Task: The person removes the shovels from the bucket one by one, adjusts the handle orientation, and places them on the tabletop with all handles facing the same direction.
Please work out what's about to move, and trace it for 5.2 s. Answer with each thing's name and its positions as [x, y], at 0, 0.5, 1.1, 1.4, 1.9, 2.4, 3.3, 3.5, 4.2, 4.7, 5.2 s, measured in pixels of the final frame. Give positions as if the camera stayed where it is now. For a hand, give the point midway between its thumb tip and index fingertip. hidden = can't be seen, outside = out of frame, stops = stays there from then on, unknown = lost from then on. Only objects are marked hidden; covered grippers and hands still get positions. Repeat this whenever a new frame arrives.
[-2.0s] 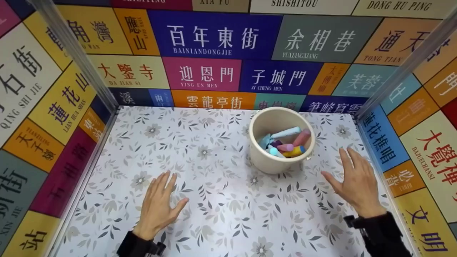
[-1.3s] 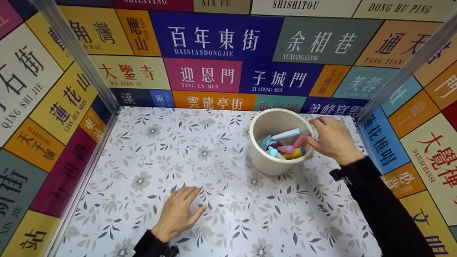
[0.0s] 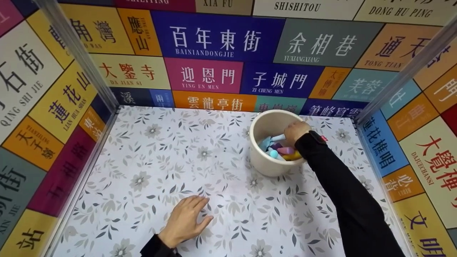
light blue toy shovel: [276, 138] [276, 140] [277, 138] [279, 135] [290, 128] [308, 138] [307, 162] [299, 163] [251, 175] [235, 182] [237, 183]
left hand: [215, 204] [215, 205] [214, 205] [213, 204] [209, 200] [203, 197] [205, 189] [209, 185] [245, 177] [246, 181] [246, 181]
right hand: [294, 133] [295, 135] [296, 133] [299, 132] [311, 128] [333, 143] [322, 177] [312, 177] [260, 184] [245, 191] [245, 191]

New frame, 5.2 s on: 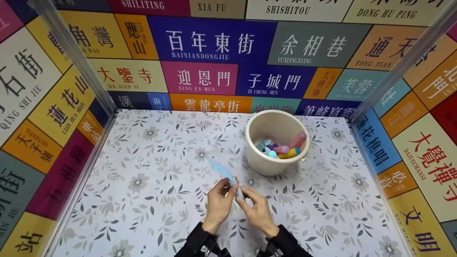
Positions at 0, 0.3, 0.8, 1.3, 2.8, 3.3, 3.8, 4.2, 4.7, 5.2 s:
light blue toy shovel: [233, 181] [229, 180] [185, 173] [149, 184] [135, 189] [136, 183] [135, 190] stops
left hand: [242, 180] [237, 179] [193, 173] [156, 185] [141, 194] [146, 180] [178, 178] [195, 184] [202, 187] [213, 192]
right hand: [241, 189] [246, 187] [284, 182] [313, 189] [323, 198] [323, 198] [319, 196] [314, 194] [316, 167] [290, 139]

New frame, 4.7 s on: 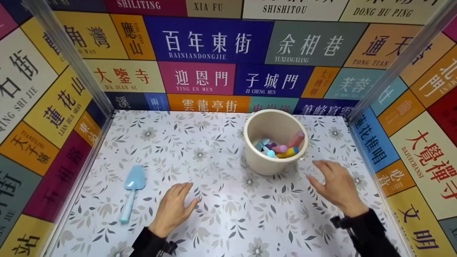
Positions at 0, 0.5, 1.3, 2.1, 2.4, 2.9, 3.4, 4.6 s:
purple shovel with pink handle: [277, 148] [277, 148] [277, 148] [270, 145] [272, 146] [285, 143] [293, 136] [294, 146]
left hand: [200, 188] [211, 192] [220, 196] [220, 197] [220, 197] [218, 198] [215, 198] [216, 186]
right hand: [314, 166] [288, 138] [281, 146] [277, 144] [283, 147] [291, 141] [302, 137] [311, 151]

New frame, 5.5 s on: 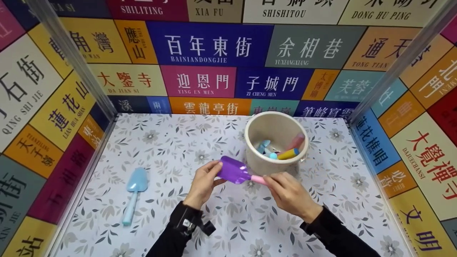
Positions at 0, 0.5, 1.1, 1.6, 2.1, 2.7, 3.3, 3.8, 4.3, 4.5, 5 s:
purple shovel with pink handle: [251, 178] [249, 180] [240, 176] [243, 182] [244, 183] [246, 177] [246, 164] [236, 170] stops
left hand: [228, 160] [228, 166] [220, 160] [226, 162] [228, 163] [218, 153] [229, 163] [246, 167] stops
right hand: [270, 177] [266, 180] [273, 181] [263, 187] [260, 192] [261, 185] [258, 173] [249, 179] stops

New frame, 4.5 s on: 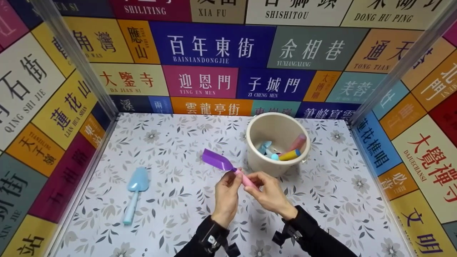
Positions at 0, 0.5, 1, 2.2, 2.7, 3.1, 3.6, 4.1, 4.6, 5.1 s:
purple shovel with pink handle: [236, 171] [235, 171] [225, 172] [178, 184] [165, 185] stops
left hand: [247, 168] [245, 167] [234, 170] [182, 189] [171, 190] [168, 190] [168, 190] [167, 190] [170, 187] [185, 176]
right hand: [249, 180] [251, 179] [273, 177] [299, 193] [300, 197] stops

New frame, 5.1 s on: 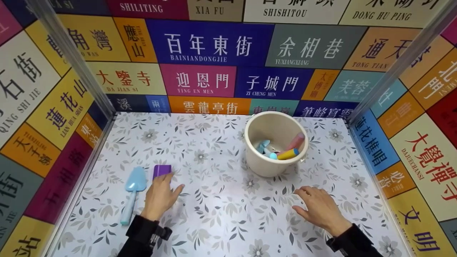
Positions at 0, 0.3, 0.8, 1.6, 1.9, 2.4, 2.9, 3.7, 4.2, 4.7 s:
second purple shovel with pink handle: [296, 142] [296, 142] [296, 142] [296, 142] [296, 142] [296, 142] [289, 148] [288, 147] [288, 148] [295, 140]
left hand: [183, 176] [197, 182] [210, 192] [213, 196] [213, 197] [213, 198] [213, 199] stops
right hand: [299, 196] [298, 197] [298, 196] [304, 145] [299, 129] [293, 139] [292, 142] [295, 143] [299, 140] [305, 133]

